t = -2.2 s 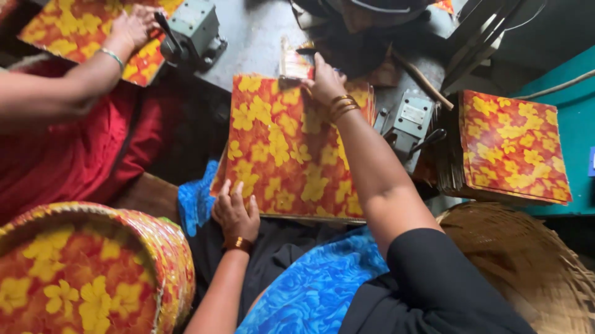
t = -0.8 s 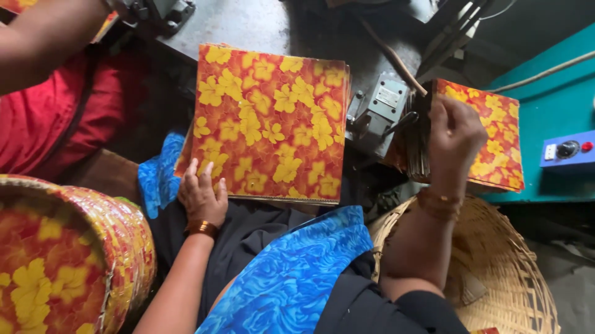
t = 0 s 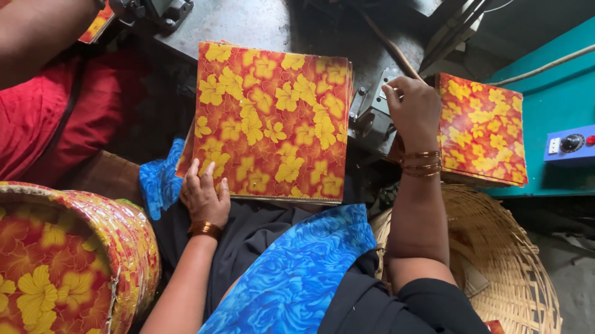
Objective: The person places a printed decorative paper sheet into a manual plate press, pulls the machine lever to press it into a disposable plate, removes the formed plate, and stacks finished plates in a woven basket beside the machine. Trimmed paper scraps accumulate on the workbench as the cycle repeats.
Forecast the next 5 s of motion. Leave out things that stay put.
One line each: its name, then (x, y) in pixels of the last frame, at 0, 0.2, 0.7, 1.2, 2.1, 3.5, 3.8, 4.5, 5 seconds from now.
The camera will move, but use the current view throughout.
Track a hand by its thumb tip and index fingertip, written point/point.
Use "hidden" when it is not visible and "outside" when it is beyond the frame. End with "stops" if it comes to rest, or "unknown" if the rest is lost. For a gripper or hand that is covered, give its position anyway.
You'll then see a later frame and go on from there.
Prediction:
floral paper plate: hidden hidden hidden hidden hidden (370, 7) (299, 86) outside (84, 293)
black press lever: (394, 95) (394, 95) (404, 87) (425, 71) (416, 73) (422, 69) (423, 76) (424, 105) (425, 127)
curved floral paper scrap: hidden hidden hidden outside (263, 59) hidden (236, 32) stops
left hand: (225, 181)/(212, 164) (225, 181)/(212, 163) (249, 152)/(243, 135) outside/(340, 8) (244, 67)/(240, 75) (316, 70)/(332, 52) (199, 97)/(195, 89) (145, 276)/(120, 276) (153, 248)/(102, 224)
right hand: (384, 86)/(389, 86) (382, 88)/(388, 88) (395, 66)/(403, 70) (423, 50)/(426, 57) (415, 56)/(416, 63) (417, 59)/(431, 45) (392, 75)/(400, 65) (352, 142)/(351, 143) (463, 123)/(460, 128)

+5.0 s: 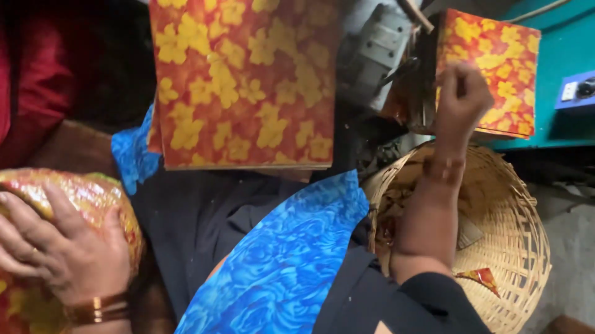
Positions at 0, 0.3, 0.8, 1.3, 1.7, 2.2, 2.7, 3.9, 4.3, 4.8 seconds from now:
floral paper plate: (33, 260) outside stops
floral paper sheet / plate: (244, 74) (244, 74) (244, 74) (244, 74) (244, 74) (244, 74) (244, 74) (255, 88) (226, 89) (215, 62)
wooden stick: (413, 11) outside outside outside outside outside outside outside stops
left hand: (118, 212)/(49, 189) (217, 187)/(190, 152) (211, 168)/(187, 141) (209, 168)/(184, 141) (209, 164)/(184, 138) (202, 162)/(177, 136) (204, 165)/(179, 138) (204, 153)/(169, 148) (151, 154)/(147, 160) (123, 163)/(132, 145)
right hand: (450, 65)/(447, 71) (401, 28)/(411, 8) (500, 5)/outside outside outside outside outside (416, 56)/(421, 39) (476, 59)/(479, 42) (333, 116)/(324, 104)

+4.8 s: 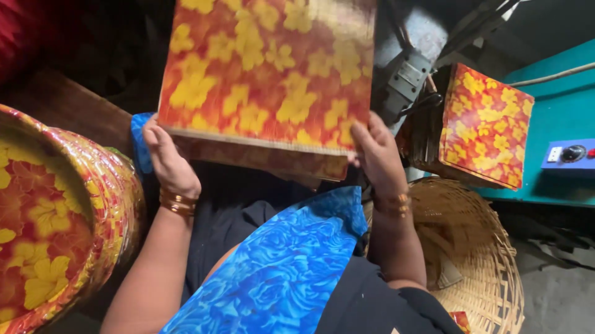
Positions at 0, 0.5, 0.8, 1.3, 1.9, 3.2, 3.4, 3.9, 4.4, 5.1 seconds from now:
floral paper sheet / plate: (270, 56) outside outside outside stops
black press lever: hidden hidden hidden hidden (376, 116) (377, 108) (378, 107) (377, 103) (379, 120) (389, 105)
left hand: (153, 128)/(164, 114) (215, 136)/(201, 118) (214, 131)/(202, 115) (213, 131)/(201, 115) (211, 135)/(200, 120) (213, 135)/(201, 120) (215, 134)/(202, 119) (214, 133)/(202, 118) (217, 140)/(202, 124) (217, 140)/(202, 124)
right hand: (353, 127)/(346, 116) outside outside (352, 43)/(349, 36) (376, 125)/(363, 116) (378, 116)/(372, 101) (379, 116)/(374, 101) (380, 112)/(375, 97) (385, 118)/(379, 105) (403, 109)/(401, 96)

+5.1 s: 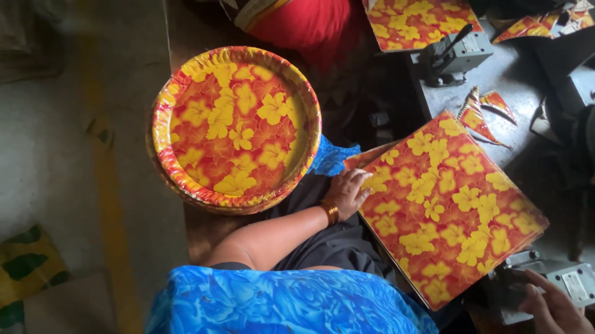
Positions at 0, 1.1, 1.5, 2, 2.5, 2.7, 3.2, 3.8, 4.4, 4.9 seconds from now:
black press lever: (513, 276) (518, 279) (517, 276) (522, 276) (514, 290) (526, 291) (560, 294) outside outside (587, 293)
long floral paper trimming: hidden hidden hidden hidden hidden hidden hidden hidden outside (525, 193)
left hand: (370, 191)/(370, 173) (370, 193)/(367, 172) (369, 196)/(367, 171) (369, 195)/(367, 171) (366, 194)/(364, 169) (355, 197)/(355, 176) (360, 191)/(359, 167) (540, 209)/(539, 196) (545, 178)/(548, 180) (457, 110)/(452, 96)
right hand: (530, 290)/(532, 279) (534, 291)/(538, 280) (533, 289)/(536, 277) (539, 288)/(542, 276) outside (547, 271)/(558, 241) outside outside outside outside

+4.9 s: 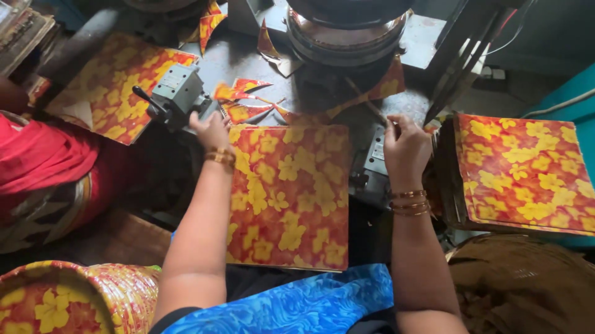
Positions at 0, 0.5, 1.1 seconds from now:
floral paper sheet / plate: (346, 32) (354, 20) (299, 76)
long floral paper trimming: (302, 116) (334, 104) hidden
left hand: (219, 113)/(206, 108) (364, 50)/(362, 28) (292, 125)/(301, 111)

